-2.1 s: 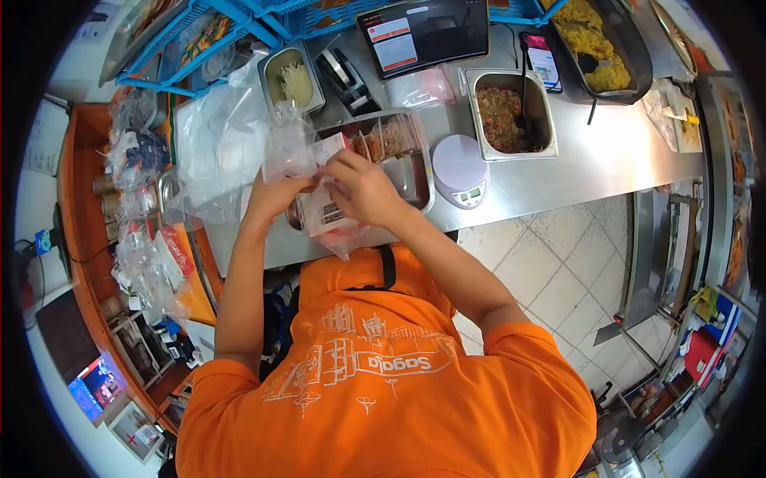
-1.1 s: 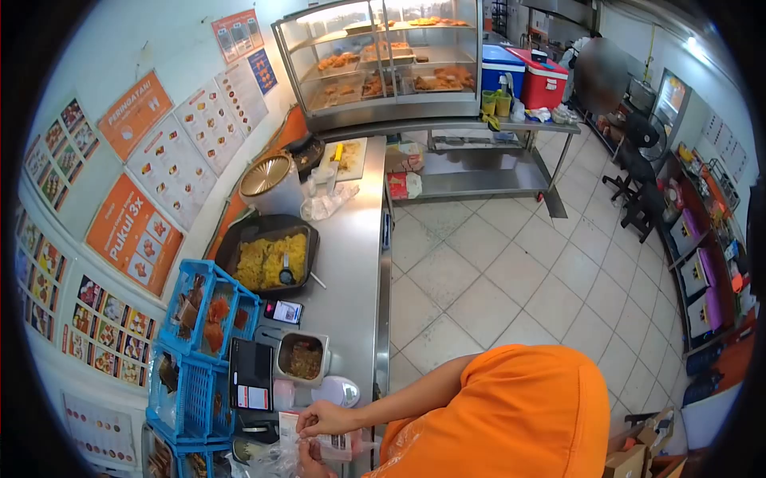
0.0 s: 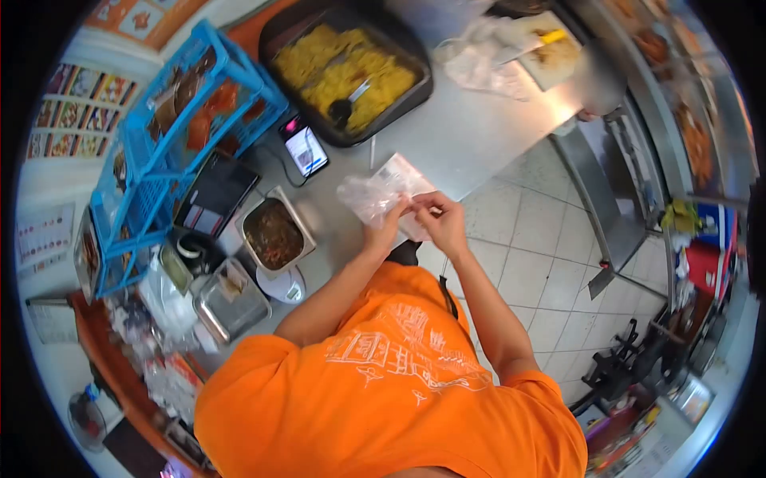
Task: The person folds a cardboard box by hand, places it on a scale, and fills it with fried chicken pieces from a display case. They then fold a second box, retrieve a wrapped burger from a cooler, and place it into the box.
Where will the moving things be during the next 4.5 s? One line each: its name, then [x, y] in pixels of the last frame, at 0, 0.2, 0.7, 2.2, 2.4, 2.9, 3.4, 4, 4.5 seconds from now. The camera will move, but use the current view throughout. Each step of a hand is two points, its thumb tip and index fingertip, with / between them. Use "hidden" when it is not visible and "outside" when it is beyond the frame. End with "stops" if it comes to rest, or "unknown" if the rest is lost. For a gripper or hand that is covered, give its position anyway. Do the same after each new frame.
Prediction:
red and white food box in a clear plastic bag: [399, 191] [398, 183] [399, 179] [424, 169] [421, 165] [313, 302] [175, 381] stops
left hand: [400, 199]/[395, 192] [402, 188]/[400, 182] [402, 187]/[400, 182] [415, 185]/[416, 179] [416, 200]/[398, 176] [314, 345]/[276, 309] [183, 395]/[177, 394] [262, 361]/[260, 363] [378, 288]/[375, 289]
right hand: [417, 208]/[416, 202] [416, 192]/[415, 190] [416, 189]/[417, 187] [454, 156]/[463, 153] [460, 148]/[458, 143] [360, 318]/[367, 280] [244, 374]/[246, 366] [400, 309]/[406, 314] [375, 223]/[373, 219]

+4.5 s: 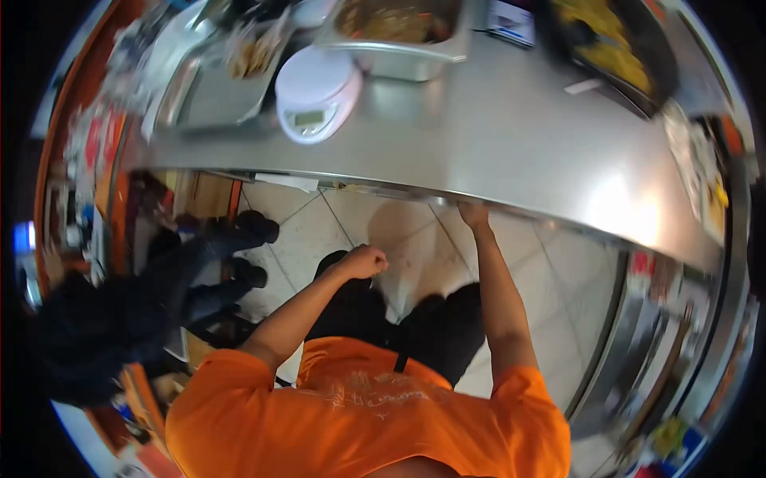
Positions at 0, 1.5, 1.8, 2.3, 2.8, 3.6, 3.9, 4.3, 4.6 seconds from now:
red and green cardboard box: hidden [374, 194] [379, 220] [383, 226] [417, 287] [413, 259] [381, 247] [354, 282] [349, 284]
left hand: [387, 264]/[382, 263] [339, 200]/[345, 188] [377, 217]/[381, 203] [416, 246]/[414, 231] [410, 302]/[412, 278] [405, 265]/[406, 253] [395, 258]/[398, 245] [375, 269]/[376, 258] [372, 273]/[370, 261]
right hand: [452, 195]/[453, 190] [404, 220]/[391, 216] [426, 233]/[424, 225] [427, 257]/[435, 234] [417, 295]/[413, 284] [450, 261]/[470, 229] [427, 259]/[434, 246] [388, 274]/[382, 263] [380, 273]/[382, 269]

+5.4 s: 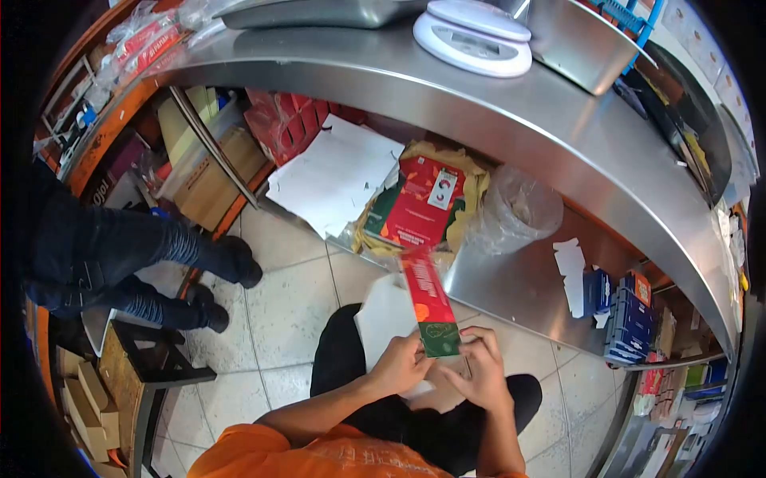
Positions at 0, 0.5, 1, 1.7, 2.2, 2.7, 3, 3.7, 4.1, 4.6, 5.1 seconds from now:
red and green cardboard box: [416, 317] [438, 330] hidden [703, 247] stops
stack of flat white box blanks: [335, 174] [335, 174] [335, 174] [336, 177] [333, 174] [360, 136] [387, 196] [416, 226] [422, 226] stops
white, orange and green 'joy in every bite' box: hidden hidden hidden hidden hidden [319, 189] [319, 189] [338, 172] [317, 196] [437, 298] [457, 325]
left hand: [431, 362]/[439, 350] [431, 371]/[457, 328] [330, 260]/[336, 209] [307, 169]/[306, 165] [315, 209]/[321, 193] [335, 156]/[330, 145] [390, 246]/[393, 232] [309, 181]/[303, 179] [298, 195]/[297, 188] [370, 314]/[381, 312] [442, 326]/[446, 316]

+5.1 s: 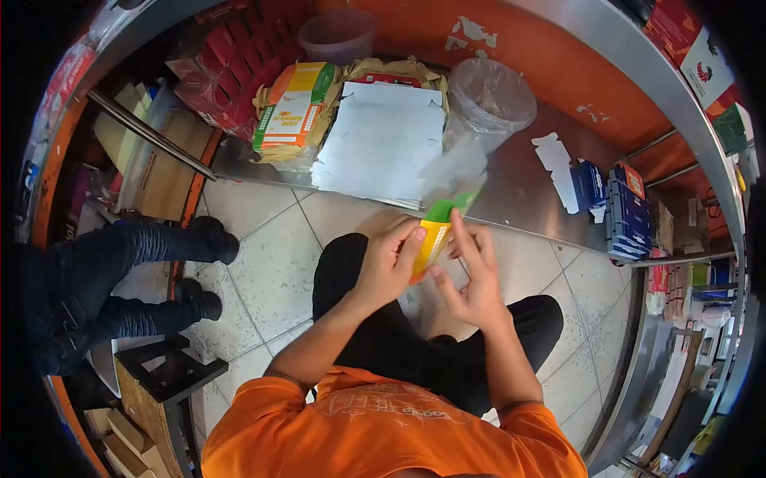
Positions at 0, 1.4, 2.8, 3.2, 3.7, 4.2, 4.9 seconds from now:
white, orange and green 'joy in every bite' box: [440, 221] [454, 296] [454, 270] [432, 253] [468, 249] [443, 241] [500, 267]
left hand: [428, 236]/[430, 225] [440, 258]/[446, 251] [449, 265]/[448, 255] [450, 269]/[451, 256] [447, 264]/[449, 256] [443, 270]/[432, 231] [438, 278]/[454, 248]
right hand: [439, 263]/[452, 214] [463, 274]/[456, 248] [462, 270]/[465, 261] [463, 267]/[465, 256] [462, 269]/[473, 245] [419, 314]/[440, 314] [460, 275]/[458, 265]

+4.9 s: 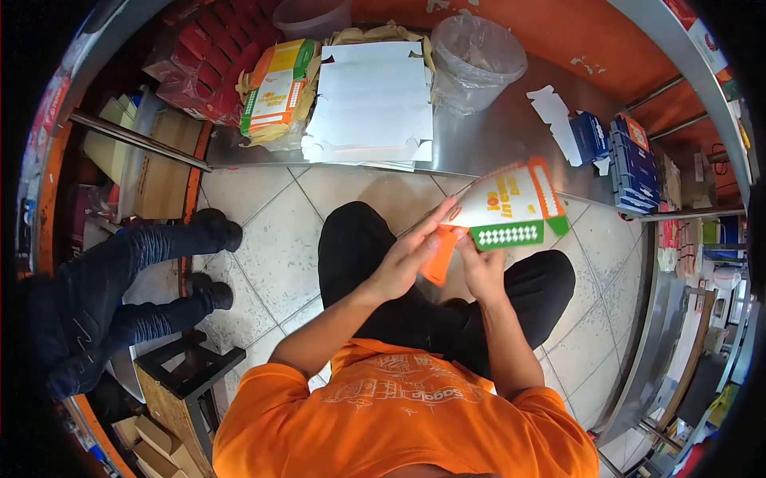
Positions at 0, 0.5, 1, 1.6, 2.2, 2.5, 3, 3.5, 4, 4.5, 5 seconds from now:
white, orange and green 'joy in every bite' box: [493, 217] [460, 211] [406, 181] [425, 195] [368, 221] [365, 224] [366, 243] [428, 225] [434, 235] [428, 228] [436, 219]
left hand: [435, 237]/[449, 204] [427, 207]/[433, 187] [407, 215]/[405, 189] [427, 224]/[420, 201] [429, 235]/[412, 194] [370, 218]/[398, 187] [426, 259]/[421, 223] [452, 267]/[453, 236] [434, 227]/[430, 216] [444, 233]/[438, 224] [450, 248]/[453, 220]
right hand: [458, 233]/[456, 222] [447, 262]/[443, 252] [470, 245]/[480, 244] [476, 225]/[490, 217] [455, 234]/[461, 224] [449, 234]/[460, 234] [451, 245]/[452, 241] [462, 235]/[463, 219] [464, 232]/[472, 224] [462, 236]/[463, 226] [454, 231]/[462, 216]

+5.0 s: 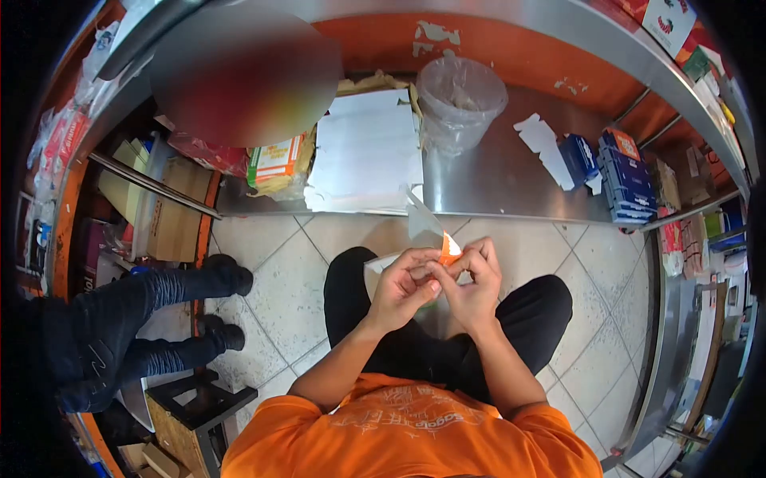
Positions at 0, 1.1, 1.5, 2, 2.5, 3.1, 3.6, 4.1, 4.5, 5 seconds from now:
white, orange and green 'joy in every bite' box: [421, 257] [448, 283] [436, 294] [448, 288] [448, 290] [444, 308] [430, 349] [477, 280] hidden outside
white, orange and green 'joy in every bite' box: [275, 153] [275, 153] [275, 153] [275, 153] [275, 153] [275, 153] [275, 153] [275, 153] [277, 137] [260, 137]
left hand: [435, 282]/[437, 256] [434, 256]/[434, 248] [422, 249]/[425, 249] [430, 281]/[436, 276] [434, 285]/[440, 280] [427, 260]/[441, 229] [421, 328]/[421, 319] [316, 223]/[316, 222] [264, 172]/[253, 179] [222, 160]/[222, 158]
right hand: [440, 266]/[446, 252] [470, 252]/[469, 239] [471, 274]/[470, 270] [462, 283]/[466, 281] [458, 288]/[459, 285] [492, 246]/[477, 264] [459, 342]/[449, 325] [517, 264]/[551, 226] unknown

